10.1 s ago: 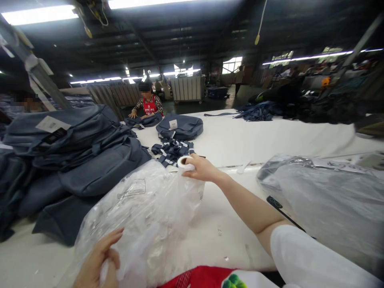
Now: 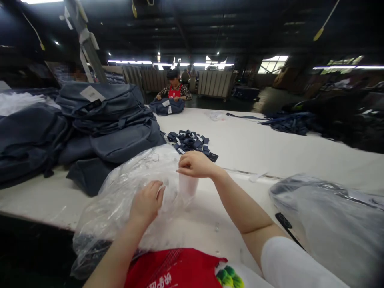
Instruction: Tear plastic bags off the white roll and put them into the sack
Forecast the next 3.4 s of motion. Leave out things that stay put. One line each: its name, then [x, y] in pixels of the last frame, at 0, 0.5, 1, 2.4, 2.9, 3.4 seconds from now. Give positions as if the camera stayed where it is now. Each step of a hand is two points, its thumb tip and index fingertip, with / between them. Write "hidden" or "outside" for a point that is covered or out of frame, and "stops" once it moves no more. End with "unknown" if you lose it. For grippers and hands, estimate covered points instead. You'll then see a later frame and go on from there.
thin translucent plastic bag: hidden hidden hidden [195, 191] [172, 191] [171, 203]
large clear plastic sack: [132, 200] [130, 203] [132, 206] [136, 187] stops
left hand: [164, 191]/[165, 187] [154, 187]/[157, 189] [157, 161]/[162, 167] [192, 194]/[176, 201] [167, 190]/[163, 197] [148, 197]/[136, 211]

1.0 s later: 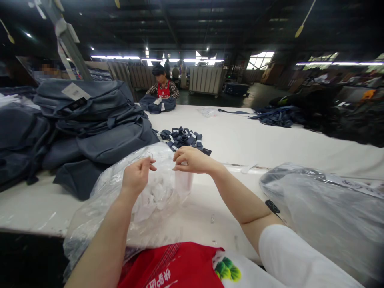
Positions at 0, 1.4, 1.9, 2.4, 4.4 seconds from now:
thin translucent plastic bag: hidden [189, 185] [167, 185] [166, 198] [168, 199]
large clear plastic sack: [126, 204] [128, 187] stops
left hand: [149, 157]/[155, 163] [186, 188]/[170, 195] [161, 185]/[157, 193] [142, 193]/[130, 209] [167, 197]/[168, 189]

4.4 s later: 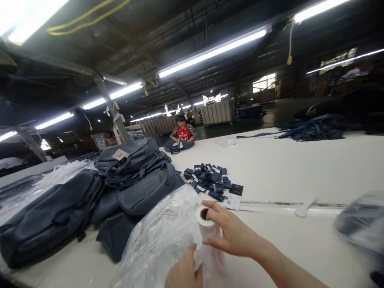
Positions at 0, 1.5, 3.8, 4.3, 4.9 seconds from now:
white roll of plastic bags: [210, 240] [214, 228] [210, 238] stops
thin translucent plastic bag: [201, 264] [144, 281] hidden hidden hidden
thin translucent plastic bag: hidden hidden [200, 257] [204, 257] [201, 249]
left hand: [200, 261]/[199, 248] [107, 257]/[106, 246] [203, 252]/[204, 252] [215, 262]/[209, 271] [181, 248]/[177, 250]
right hand: [205, 238]/[205, 221] [211, 203]/[208, 201] [224, 233]/[226, 225] [215, 256]/[217, 261] [265, 205]/[262, 202]

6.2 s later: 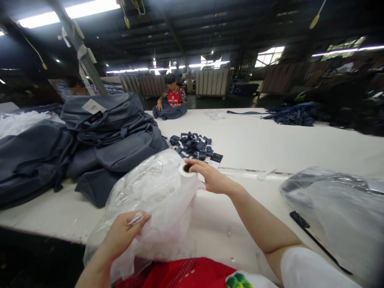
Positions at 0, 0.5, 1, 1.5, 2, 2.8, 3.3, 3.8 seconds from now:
white roll of plastic bags: [188, 184] [185, 191] [186, 190] [187, 182] [182, 188] [181, 188] [175, 197] [179, 191]
thin translucent plastic bag: [159, 224] [152, 230] [146, 230] [141, 229] [135, 228] [115, 231] [122, 254] outside
left hand: [149, 218]/[144, 218] [129, 236]/[130, 238] [117, 242]/[118, 242] unknown
right hand: [196, 182]/[189, 176] [191, 186]/[185, 182] [189, 186]/[184, 184] [198, 174]/[192, 172] [190, 179]/[182, 175] [174, 179]/[178, 168] [170, 184]/[172, 177] [172, 184]/[174, 176]

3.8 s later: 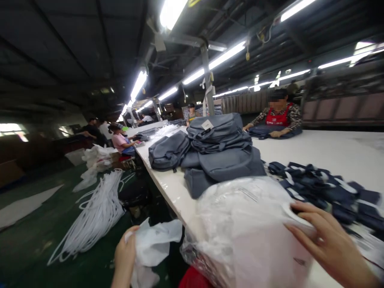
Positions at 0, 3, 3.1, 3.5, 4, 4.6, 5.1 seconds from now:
white roll of plastic bags: [297, 244] hidden outside outside outside outside outside
thin translucent plastic bag: hidden [342, 271] outside outside outside [303, 285] [264, 250]
left hand: [132, 235]/[137, 230] [327, 286]/[315, 276] [314, 284]/[311, 285] outside outside [266, 240]/[260, 242] [230, 197]/[227, 204]

